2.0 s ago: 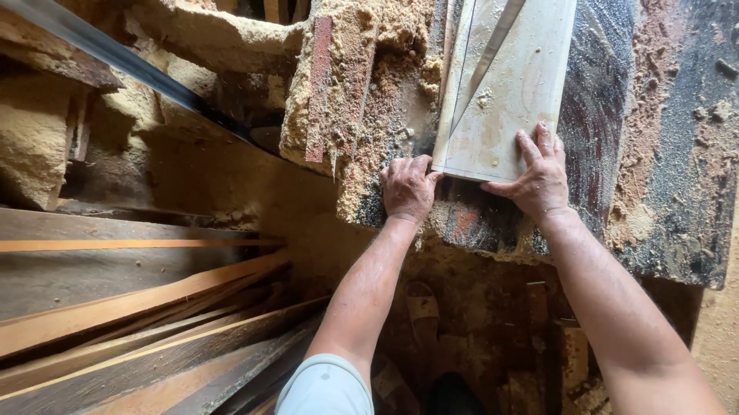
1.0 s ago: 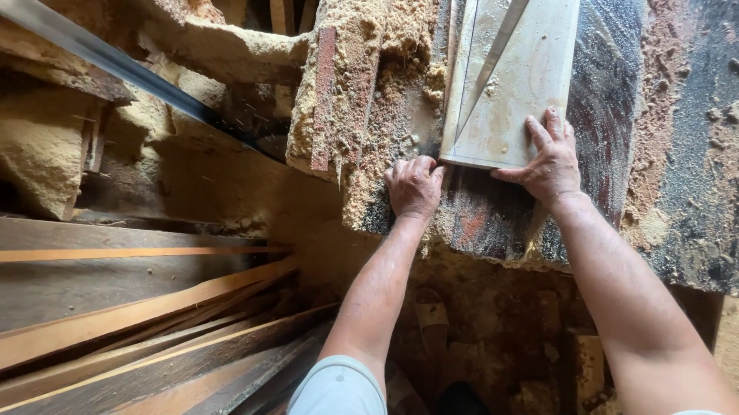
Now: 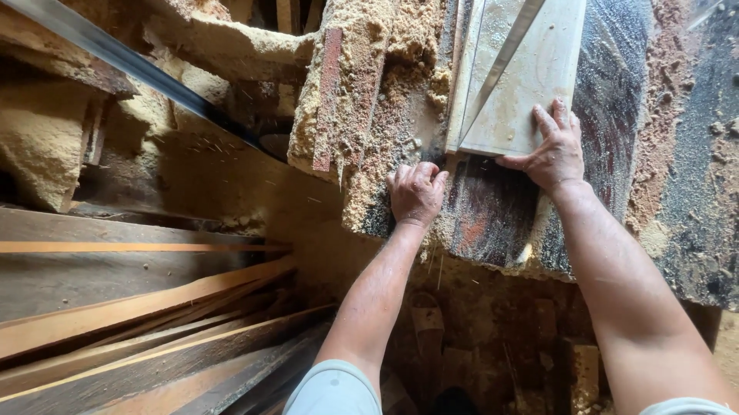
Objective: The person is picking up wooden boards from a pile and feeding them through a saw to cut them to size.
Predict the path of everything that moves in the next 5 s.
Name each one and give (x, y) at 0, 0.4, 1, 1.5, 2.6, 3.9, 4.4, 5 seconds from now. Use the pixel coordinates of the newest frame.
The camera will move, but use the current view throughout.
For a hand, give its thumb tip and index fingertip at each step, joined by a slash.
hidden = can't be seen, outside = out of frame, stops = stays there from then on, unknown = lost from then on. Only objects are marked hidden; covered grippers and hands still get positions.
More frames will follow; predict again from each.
pale wooden board with dark knot: (523, 63) (559, 48) (583, 107) (587, 240) (612, 358) outside (605, 358) (592, 293)
left hand: (449, 176)/(436, 174) (507, 229)/(501, 220) (554, 269)/(534, 230) (503, 378)/(481, 347) outside outside (455, 321)/(446, 291) (437, 308)/(421, 268)
right hand: (503, 163)/(539, 108) (558, 144)/(610, 100) (600, 206)/(624, 209) (614, 334)/(599, 350) outside (636, 396)/(614, 368) (679, 393)/(649, 365) (711, 358)/(713, 368)

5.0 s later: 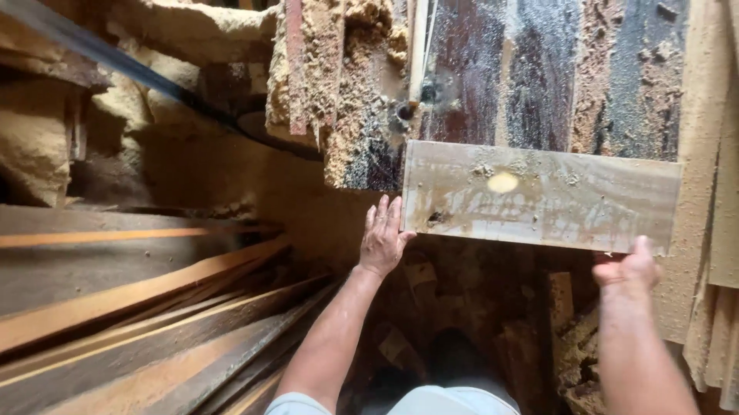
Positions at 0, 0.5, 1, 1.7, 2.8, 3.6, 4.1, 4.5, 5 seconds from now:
pale wooden board with dark knot: (540, 198) (543, 173) (546, 156) (547, 151) (548, 139) (551, 115) (553, 96) (553, 84) (553, 78)
left hand: (416, 233)/(398, 200) (421, 210)/(401, 176) (423, 195)/(404, 163) (423, 190)/(405, 160) (422, 176)/(406, 147) (424, 152)/(409, 130) (428, 137)/(408, 127) (430, 124)/(408, 120) (449, 117)/(457, 127)
right hand: (635, 235)/(640, 246) (645, 215)/(673, 216) (651, 191)/(679, 195) (650, 183)/(690, 194) (654, 170)/(691, 180) (656, 144)/(695, 154) (657, 127)/(695, 136) (660, 112)/(683, 120) (656, 110)/(687, 121)

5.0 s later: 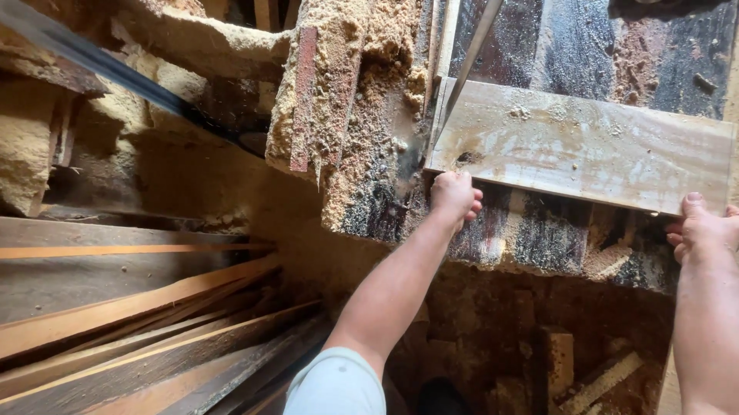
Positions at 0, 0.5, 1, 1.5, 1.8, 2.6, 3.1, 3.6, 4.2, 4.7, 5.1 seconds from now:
pale wooden board with dark knot: (582, 145) (585, 133) (596, 126) (575, 241) (542, 279) (528, 283) (560, 255) (567, 232) (574, 221) stops
left hand: (465, 177)/(472, 188) (469, 159)/(477, 169) (476, 143)/(483, 157) (533, 375)/(524, 354) (467, 370)/(467, 355) (403, 361)/(376, 327) (419, 296)/(402, 255) (422, 258)/(412, 219) (420, 249)/(414, 213) (418, 246)/(414, 211) (423, 243)/(416, 207)
right hand: (691, 191)/(724, 206) (696, 178)/(722, 193) (699, 181)/(734, 200) (578, 371)/(569, 372) outside/(470, 410) (486, 327)/(491, 327) (662, 268)/(697, 281) (676, 256)/(720, 275) (681, 244)/(720, 261) (678, 243)/(720, 258) (679, 242)/(722, 254)

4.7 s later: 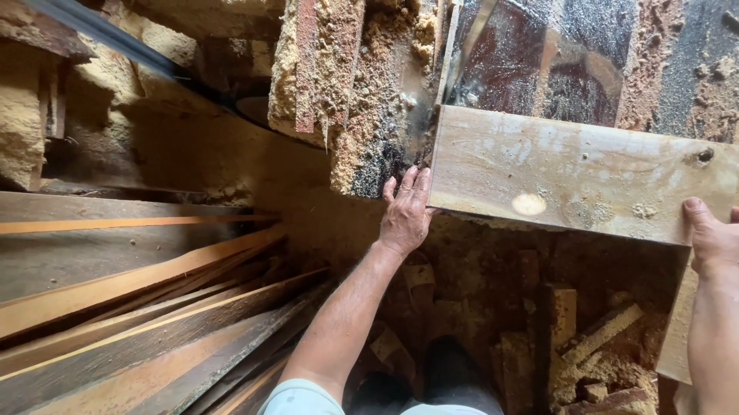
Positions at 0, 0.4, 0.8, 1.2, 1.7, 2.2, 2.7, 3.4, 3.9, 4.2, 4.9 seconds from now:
pale wooden board with dark knot: (587, 175) (589, 172) (589, 163) (588, 149) (590, 133) (592, 110) (594, 100) (589, 83) (568, 173) (512, 241) outside
left hand: (430, 208)/(426, 171) (434, 204)/(427, 168) (438, 191)/(428, 156) (442, 176)/(431, 141) (447, 158)/(432, 130) (451, 136)/(437, 123) (472, 136)/(469, 149) (489, 101)/(497, 116) (564, 259)/(547, 249) (558, 369)/(549, 348) outside
right hand: (692, 195)/(734, 209) (692, 195)/(735, 204) (692, 182)/(722, 191) (693, 167)/(690, 174) (696, 146)/(697, 153) (701, 123)/(703, 122) (704, 111)/(710, 113) (681, 97)/(702, 103) (659, 266)/(655, 290) (550, 403)/(538, 401) outside

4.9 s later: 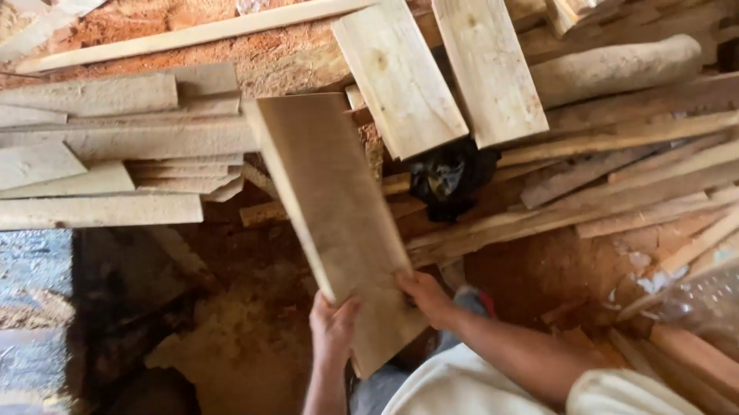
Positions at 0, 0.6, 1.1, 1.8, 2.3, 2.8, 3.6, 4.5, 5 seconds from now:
pale wooden board with dark knot: (341, 225) (434, 137) (401, 70) stops
whitish wooden board with pencil lines: (589, 6) (589, 6) (589, 6) (589, 6) (589, 6) (589, 6) outside (608, 112) (559, 81)
left hand: (356, 297)/(346, 286) (464, 183)/(446, 188) (453, 199)/(441, 199) (450, 228)/(438, 226) (559, 180)/(549, 178) (623, 45)/(605, 55) outside/(580, 4) (630, 158)/(586, 161) (568, 132)/(548, 143)
right hand: (398, 273)/(390, 284) (484, 146)/(492, 161) (530, 173)/(529, 167) outside outside/(637, 7) outside outside (654, 113)/(626, 122) (575, 76)/(575, 88)

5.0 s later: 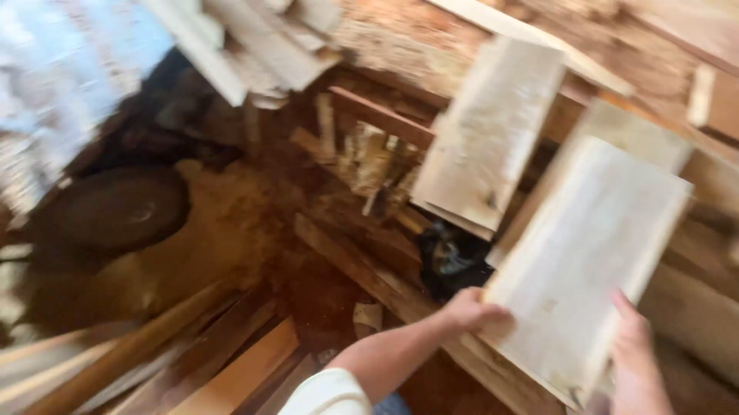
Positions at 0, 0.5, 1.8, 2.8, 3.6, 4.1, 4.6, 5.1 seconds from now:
whitish wooden board with pencil lines: (587, 267) (638, 181) outside outside outside outside outside outside
left hand: (512, 313)/(499, 304) (551, 262)/(530, 251) (58, 343)/(84, 340) (69, 257)/(89, 256) (43, 247)/(62, 244) (41, 245)/(60, 242) stops
right hand: (595, 277)/(595, 288) (629, 236)/(637, 248) (79, 250)/(101, 256) (107, 199)/(124, 206) (83, 189)/(103, 196) (82, 188)/(102, 194) (85, 185)/(104, 192) (78, 183)/(97, 190)

